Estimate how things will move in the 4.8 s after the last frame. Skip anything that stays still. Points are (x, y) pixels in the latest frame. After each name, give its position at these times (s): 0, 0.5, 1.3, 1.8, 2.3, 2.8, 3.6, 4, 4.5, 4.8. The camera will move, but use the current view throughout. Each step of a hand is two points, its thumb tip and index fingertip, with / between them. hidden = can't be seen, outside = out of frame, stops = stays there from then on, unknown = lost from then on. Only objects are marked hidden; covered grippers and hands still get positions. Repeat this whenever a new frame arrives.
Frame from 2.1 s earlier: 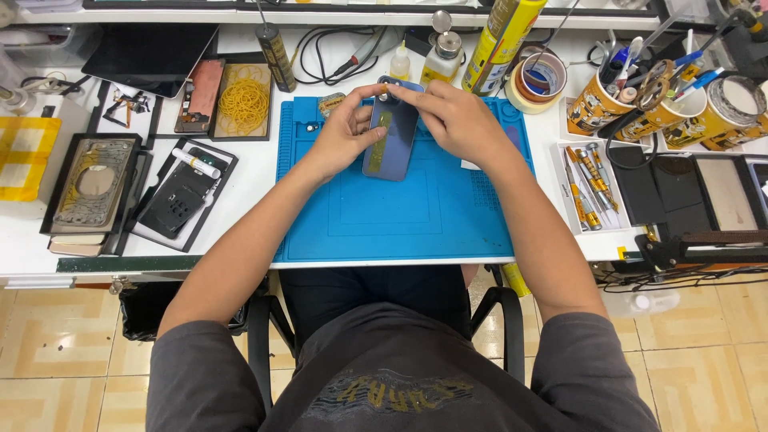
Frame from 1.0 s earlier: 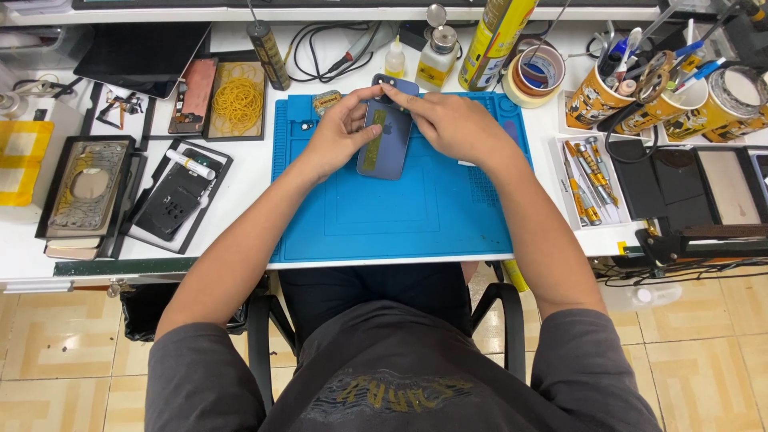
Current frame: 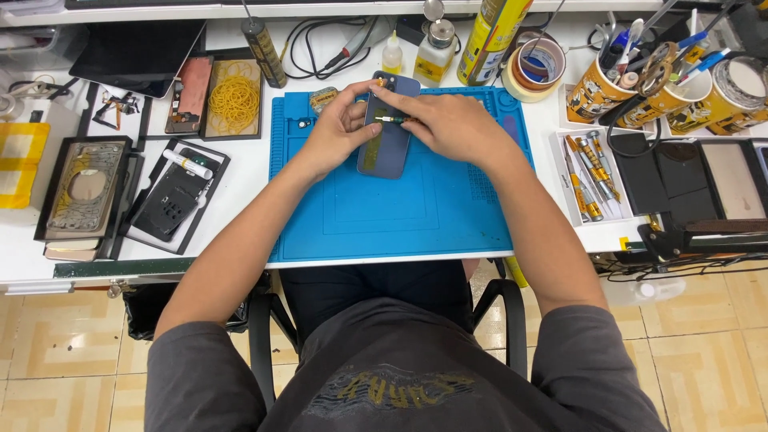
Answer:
right hand: (406, 126)/(374, 88) (412, 119)/(383, 87) (411, 120)/(380, 103) (411, 121)/(383, 105) (417, 117)/(386, 90) (409, 123)/(380, 107) (405, 117)/(378, 110) (420, 121)/(389, 91) (410, 123)/(381, 107) (411, 121)/(384, 108)

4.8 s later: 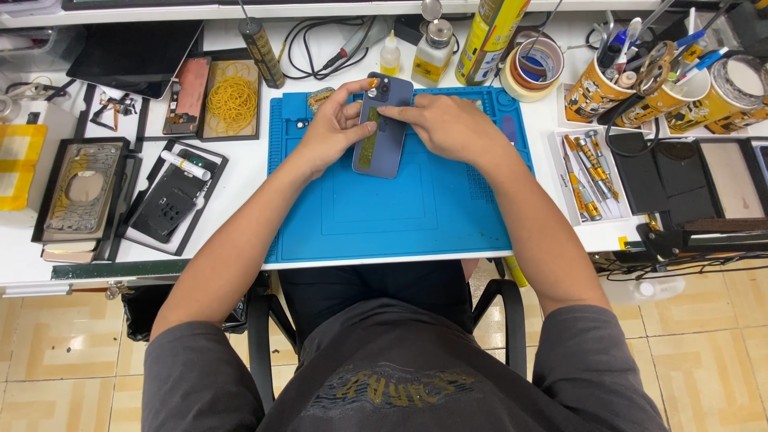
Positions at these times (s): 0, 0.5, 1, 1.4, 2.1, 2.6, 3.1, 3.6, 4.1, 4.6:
right hand: (409, 121)/(382, 107) (411, 102)/(383, 75) (412, 110)/(382, 90) (405, 126)/(374, 87) (407, 121)/(379, 107) (411, 100)/(383, 74) (410, 114)/(383, 79) (411, 125)/(382, 80) (406, 124)/(375, 112) (410, 123)/(381, 113)

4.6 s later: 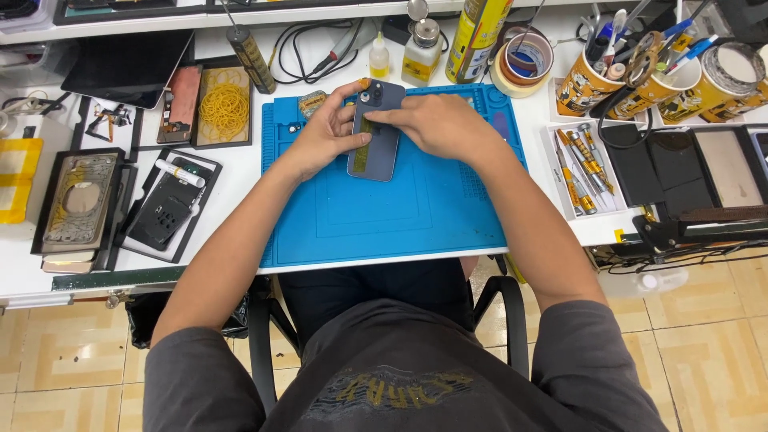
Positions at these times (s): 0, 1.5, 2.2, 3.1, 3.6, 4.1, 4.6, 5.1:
right hand: (398, 124)/(369, 116) (403, 124)/(395, 108) (391, 130)/(374, 104) (396, 127)/(372, 103) (397, 126)/(373, 123) (394, 125)/(371, 116) (398, 99)/(374, 84) (403, 106)/(374, 86)

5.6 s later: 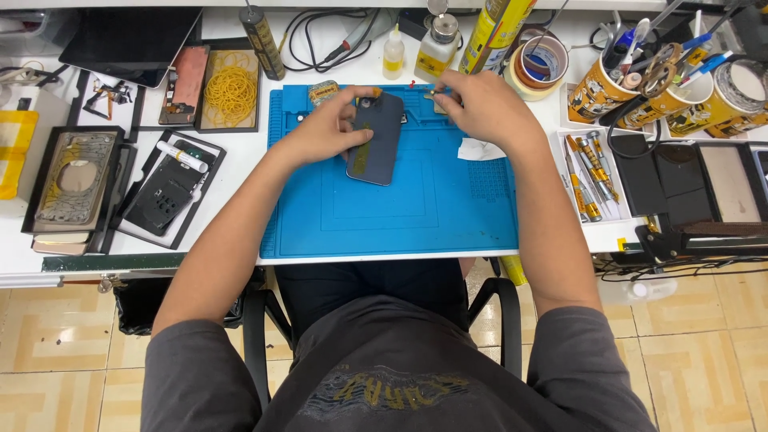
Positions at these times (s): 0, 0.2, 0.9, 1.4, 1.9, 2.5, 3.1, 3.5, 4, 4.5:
precision knife with patterned handle: (452, 112) (449, 140) stops
left hand: (373, 132)/(380, 95) (371, 141)/(369, 98) (488, 349)/(485, 337) (478, 303)/(467, 297) (475, 302)/(465, 300) (476, 299)/(472, 302) (478, 307)/(466, 304) (480, 300)/(468, 300) (475, 299)/(472, 297) (472, 298)/(473, 294)
right hand: (436, 99)/(439, 94) (432, 117)/(437, 113) (270, 381)/(281, 365) outside outside outside outside outside outside outside

